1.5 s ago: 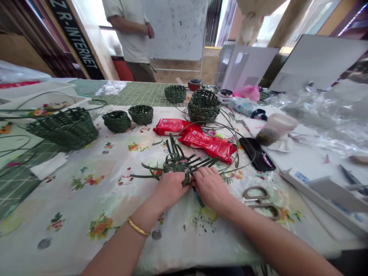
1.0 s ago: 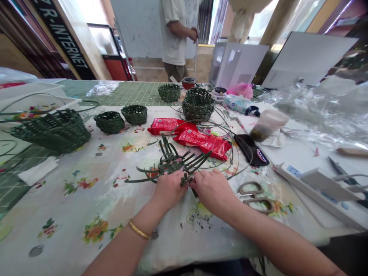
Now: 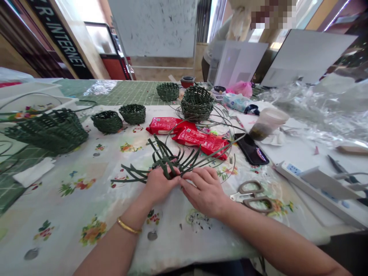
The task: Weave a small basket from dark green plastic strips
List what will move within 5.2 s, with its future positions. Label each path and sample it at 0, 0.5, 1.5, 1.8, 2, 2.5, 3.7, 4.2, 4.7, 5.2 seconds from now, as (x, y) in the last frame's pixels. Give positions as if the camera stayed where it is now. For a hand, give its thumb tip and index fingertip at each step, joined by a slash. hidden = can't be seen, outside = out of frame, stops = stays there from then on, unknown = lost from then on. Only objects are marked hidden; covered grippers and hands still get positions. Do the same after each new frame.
partly woven dark green basket: (167, 167) (168, 167) (166, 169) (166, 168) (166, 167) (167, 168) (173, 157) (169, 156) (178, 159) (179, 168)
long thin dark green plastic strip: (221, 150) (223, 153) (227, 161) (225, 160) (224, 159) (222, 159) (224, 154) (218, 151) (220, 147) (222, 147)
left hand: (178, 176)/(180, 174) (178, 177)/(180, 175) (177, 183)/(181, 181) (177, 183)/(179, 181) (176, 183)/(179, 182) (179, 175)/(179, 175) (181, 171)/(169, 157) (176, 169)/(159, 156) (166, 173)/(151, 159) (178, 180)/(170, 155)
right hand: (184, 188)/(178, 182) (192, 166)/(194, 162) (194, 186)/(189, 188) (191, 181)/(187, 187) (190, 180)/(185, 183) (184, 179)/(189, 187) (183, 168)/(191, 176) (183, 173)/(183, 174) (193, 166)/(199, 175) (194, 168)/(199, 176)

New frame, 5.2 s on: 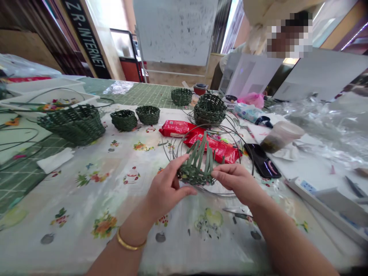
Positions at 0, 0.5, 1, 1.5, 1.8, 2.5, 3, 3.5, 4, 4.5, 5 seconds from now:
partly woven dark green basket: (195, 171) (194, 176) (192, 178) (194, 176) (191, 177) (189, 179) (185, 178) (183, 176) (195, 169) (194, 167) (196, 166)
long thin dark green plastic strip: (240, 155) (242, 157) (241, 158) (244, 160) (246, 162) (243, 157) (241, 155) (243, 153) (245, 151) (245, 147) (250, 147)
left hand: (193, 183)/(186, 157) (201, 188)/(192, 171) (198, 186)/(186, 178) (199, 187)/(190, 175) (195, 183)/(189, 169) (194, 187)/(183, 175) (195, 184)/(184, 176) (191, 181)/(180, 175) (186, 180)/(180, 164) (182, 171)/(179, 159) (173, 172)/(175, 156)
right hand: (211, 173)/(214, 182) (211, 175)/(215, 186) (211, 173)/(213, 186) (210, 173)/(210, 187) (209, 175)/(207, 169) (208, 187)/(203, 172) (208, 184)/(197, 173) (206, 183)/(197, 176) (202, 182)/(204, 186) (214, 172)/(216, 177) (224, 167)/(231, 177)

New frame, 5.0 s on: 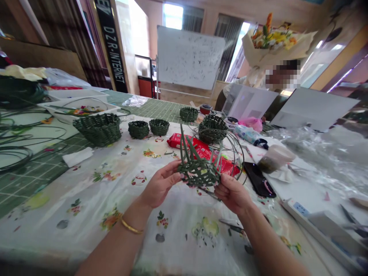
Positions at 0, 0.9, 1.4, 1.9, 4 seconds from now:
partly woven dark green basket: (200, 172) (194, 165) (192, 163) (191, 165) (204, 185)
long thin dark green plastic strip: (243, 161) (247, 171) (242, 166) (240, 168) (243, 158)
left hand: (181, 174)/(183, 162) (192, 181)/(196, 176) (189, 179)/(189, 176) (185, 175)/(189, 176) unknown
right hand: (222, 175)/(228, 187) (201, 187)/(198, 180) (200, 192)/(196, 178) (200, 188)/(193, 174) (217, 203)/(204, 184)

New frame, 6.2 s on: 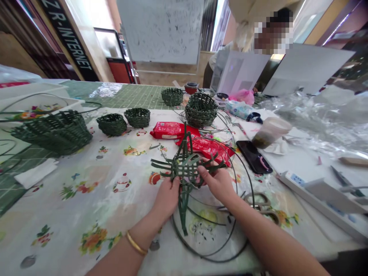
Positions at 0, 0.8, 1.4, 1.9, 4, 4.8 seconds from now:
partly woven dark green basket: (186, 169) (188, 168) (187, 169) (193, 178) (181, 177) (180, 177)
long thin dark green plastic strip: (221, 247) (221, 248) (222, 250) (214, 242) (214, 246) (210, 248)
right hand: (200, 168)/(197, 161) (210, 158)/(202, 159) (195, 176)/(197, 184) (198, 174)/(199, 180) (183, 195)/(186, 175) (182, 196)/(180, 188)

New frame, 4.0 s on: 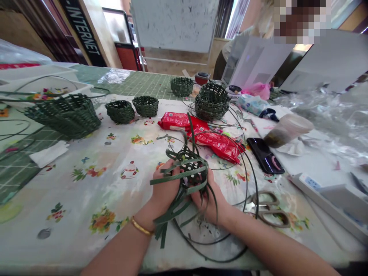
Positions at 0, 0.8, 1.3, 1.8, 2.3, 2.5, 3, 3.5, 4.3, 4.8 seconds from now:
partly woven dark green basket: (190, 170) (189, 170) (199, 193) (202, 192) (206, 192) (202, 195) (194, 203) (191, 216) (191, 214) (191, 210)
long thin dark green plastic strip: (221, 242) (218, 243) (239, 224) (243, 156) (240, 154) (239, 155) (240, 163) (239, 169) (234, 164) (230, 162)
left hand: (177, 163)/(181, 170) (178, 159)/(180, 162) (189, 175)/(197, 170) (193, 192)/(204, 172) (195, 196)/(206, 174) (193, 193)/(205, 175) (192, 190)/(201, 186) (196, 192)/(194, 197) (194, 186)/(192, 191) (192, 179)/(190, 183)
right hand: (191, 188)/(195, 168) (191, 188)/(188, 181) (216, 174)/(211, 169) (220, 186)/(212, 181) (223, 192)/(211, 184) (218, 191)/(206, 182) (216, 196)/(198, 184) (201, 189)/(201, 190) (199, 183)/(202, 183) (199, 175)/(195, 182)

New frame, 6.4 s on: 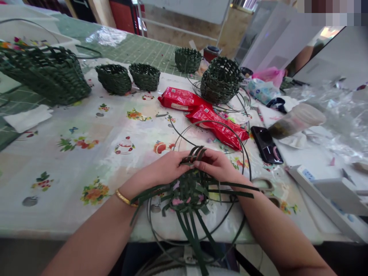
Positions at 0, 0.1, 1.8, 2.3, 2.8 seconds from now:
partly woven dark green basket: (189, 192) (189, 191) (196, 162) (196, 166) (201, 167)
long thin dark green plastic strip: (237, 146) (238, 146) (239, 209) (243, 219) (248, 205)
left hand: (193, 165)/(199, 163) (193, 165)/(197, 165) (194, 146)/(192, 140) (191, 151)/(194, 145) (195, 162)/(205, 143)
right hand: (195, 165)/(195, 164) (196, 164)/(196, 164) (217, 141)/(199, 140) (218, 149)/(210, 145) (213, 154)/(206, 147)

